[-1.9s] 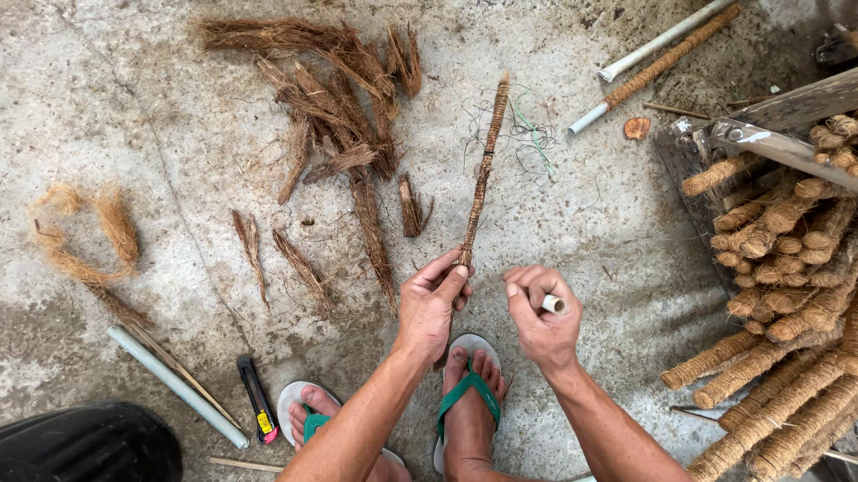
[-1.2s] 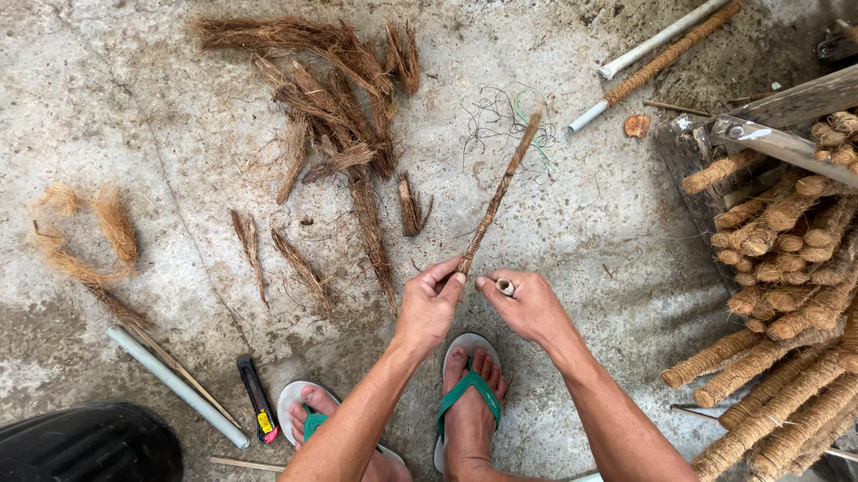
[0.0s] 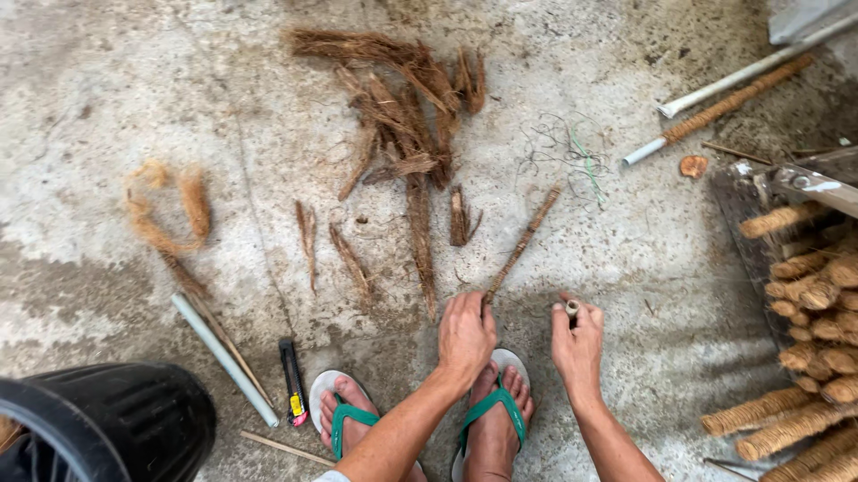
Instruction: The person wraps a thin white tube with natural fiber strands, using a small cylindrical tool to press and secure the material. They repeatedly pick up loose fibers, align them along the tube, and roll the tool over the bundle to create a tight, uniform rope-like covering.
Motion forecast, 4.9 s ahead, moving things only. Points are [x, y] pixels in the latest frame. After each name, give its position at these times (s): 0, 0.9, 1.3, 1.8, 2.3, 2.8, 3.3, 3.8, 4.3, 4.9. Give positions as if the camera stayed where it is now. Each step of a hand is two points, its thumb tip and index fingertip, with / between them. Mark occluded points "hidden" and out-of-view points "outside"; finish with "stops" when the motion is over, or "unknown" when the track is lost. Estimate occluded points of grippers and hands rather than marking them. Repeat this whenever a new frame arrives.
strip of brown coconut fiber: [350, 261] [340, 256] [334, 232] [489, 266] [499, 267] [489, 269] [469, 256] [458, 256] [474, 250] [454, 206]
left hand: [485, 307]/[482, 292] [347, 266]/[342, 268] [330, 214]/[324, 227] [498, 262]/[488, 260] [496, 272]/[496, 270] [486, 266]/[485, 264] [463, 250]/[464, 246] [439, 246]/[443, 247] [419, 246]/[418, 244] [433, 244]/[436, 241]
right hand: [560, 307]/[565, 295] [553, 307]/[568, 294] [546, 300]/[553, 289] [489, 288]/[489, 271] [504, 282]/[505, 276] [501, 274]/[499, 272] [481, 256]/[485, 256] [486, 247]/[487, 248] [490, 242]/[486, 237] [465, 245]/[470, 218]

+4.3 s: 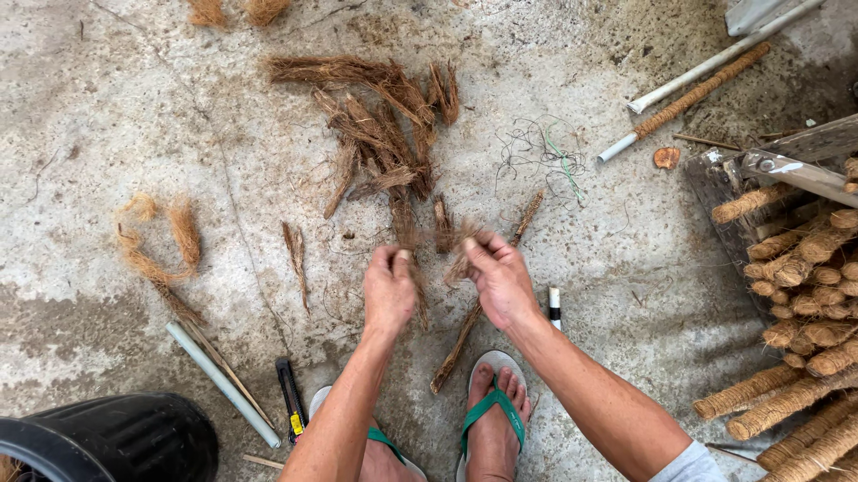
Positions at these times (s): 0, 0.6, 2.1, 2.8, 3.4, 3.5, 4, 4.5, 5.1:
fiber-wrapped stick: [479, 305] [479, 305] [479, 305] [479, 305] [479, 305] [479, 305] [492, 288] [503, 292] [535, 284]
strip of brown coconut fiber: [459, 257] [433, 216] stops
left hand: [403, 257]/[403, 256] [415, 254]/[419, 251] [430, 258]/[429, 200] [469, 263]/[469, 250] [451, 254]/[450, 248] [449, 262]/[447, 257] [473, 312]/[467, 307] [471, 304]/[467, 303] [498, 320]/[492, 312]
right hand: [471, 248]/[467, 243] [444, 252]/[448, 226] [481, 228]/[450, 185] [513, 196]/[475, 180] [483, 241]/[482, 218] [513, 238]/[511, 228] [489, 289]/[500, 306] [500, 294]/[500, 306] [545, 282]/[540, 292]

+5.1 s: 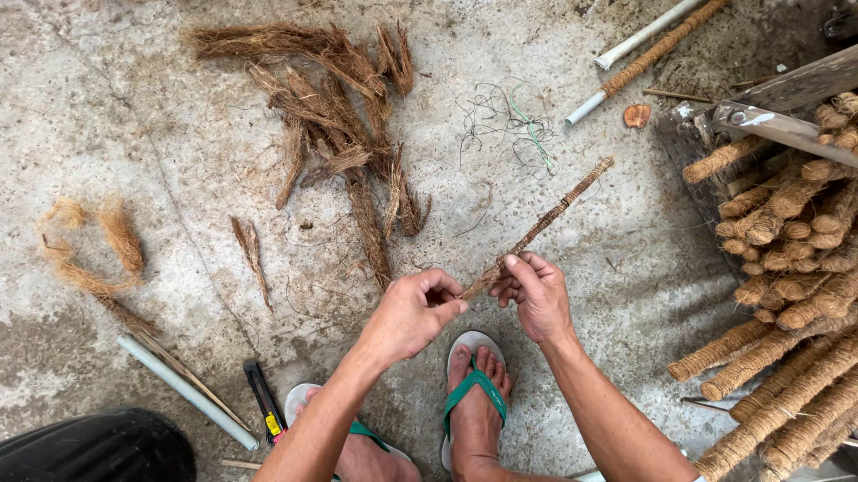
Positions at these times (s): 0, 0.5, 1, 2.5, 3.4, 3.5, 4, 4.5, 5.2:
fiber-wrapped stick: [501, 265] [503, 262] [502, 263] [512, 254] stops
left hand: [466, 306]/[459, 297] [468, 310]/[459, 303] [467, 310]/[459, 301] [463, 301]/[457, 293] [465, 299]/[460, 285] [465, 301]/[462, 287] [455, 292]/[460, 282] [462, 317]/[466, 298] [453, 300]/[465, 284]
right hand: [513, 259]/[508, 269] [511, 259]/[507, 266] [510, 259]/[508, 268] [514, 258]/[500, 257] [486, 285]/[496, 251] [485, 280]/[496, 252] [490, 270]/[498, 248] [488, 276]/[493, 251] [491, 267]/[499, 249]

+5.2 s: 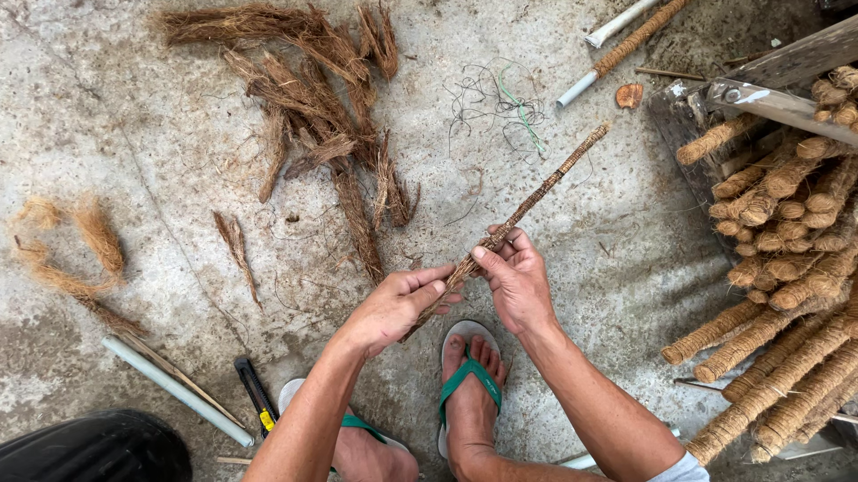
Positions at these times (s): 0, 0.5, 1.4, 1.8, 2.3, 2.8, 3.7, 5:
fiber-wrapped stick: [501, 234] [502, 230] [486, 227] [489, 227] [483, 224] [461, 226] [471, 236] [456, 263]
left hand: [443, 286]/[456, 269] [453, 302]/[452, 271] [452, 282]/[456, 271] [453, 281]/[455, 266] [448, 277]/[447, 259] [431, 273]/[443, 260] [437, 270]/[453, 273] [437, 287]/[436, 279]
right hand: [482, 251]/[490, 233] [476, 253]/[485, 233] [459, 260]/[467, 233] [457, 263]/[468, 231] [464, 258]/[463, 239] [479, 246]/[460, 244] [461, 260]/[450, 257] [397, 185]/[398, 176]

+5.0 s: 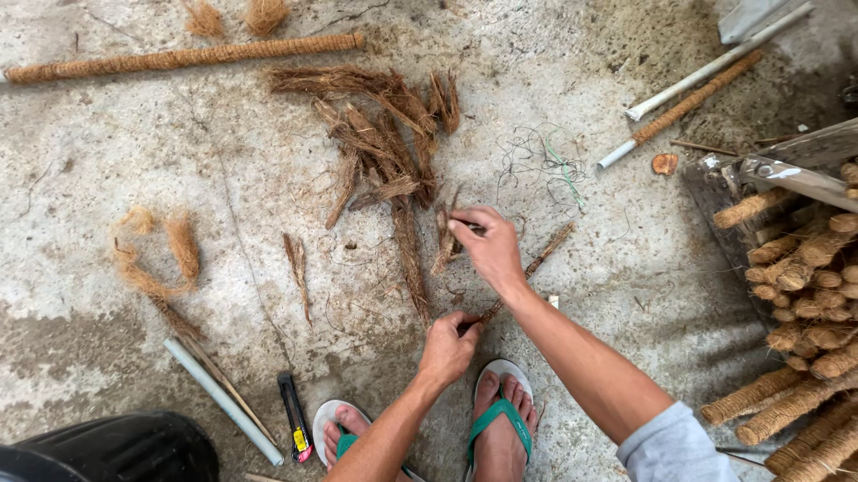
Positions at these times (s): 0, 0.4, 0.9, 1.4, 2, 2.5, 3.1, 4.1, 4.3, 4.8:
strip of brown coconut fiber: [445, 236] [493, 251] [490, 269] [478, 273] [478, 283] [480, 278] [500, 272] [493, 284] [492, 288] [487, 297]
thin dark coconut fiber strand: hidden hidden hidden hidden hidden [423, 254] [349, 242] [363, 248] stops
left hand: [479, 325]/[478, 319] [471, 327]/[472, 316] [466, 323]/[460, 297] [478, 282]/[474, 272] [474, 277]/[475, 268] [439, 262]/[447, 263] [409, 254]/[395, 239] [487, 289]/[493, 283] [489, 290]/[494, 283] [483, 289]/[488, 288]
right hand: [452, 228]/[453, 220] [496, 251]/[510, 233] [499, 268]/[505, 247] [489, 279]/[487, 266] [480, 285]/[477, 279] [501, 272]/[498, 268] [523, 264]/[519, 257] [499, 282]/[493, 276] [497, 278]/[497, 279] [488, 275]/[487, 275]

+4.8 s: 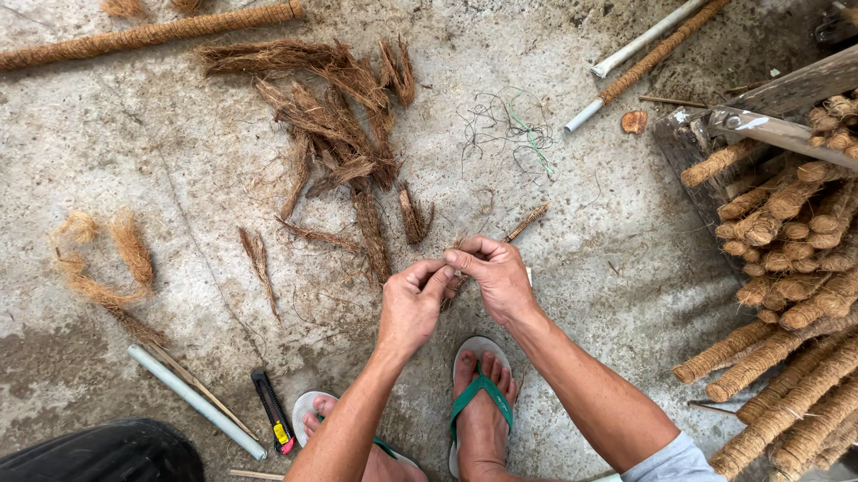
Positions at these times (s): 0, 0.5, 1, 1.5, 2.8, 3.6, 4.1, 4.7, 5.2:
fiber-wrapped stick: [460, 281] [460, 281] [469, 276] [474, 250] [472, 234] stops
strip of brown coconut fiber: [452, 278] [465, 272] [482, 270] [492, 296] [465, 317] [466, 318] [459, 316] [455, 318] [451, 314]
left hand: [448, 270]/[454, 267] [437, 285]/[430, 267] [443, 302]/[439, 295] [462, 282]/[463, 280] [455, 277]/[458, 274] stops
right hand: [453, 255]/[452, 254] [478, 248]/[478, 251] [497, 250]/[494, 255] [502, 273]/[504, 269] [464, 299]/[471, 297] [466, 294]/[468, 291] stops

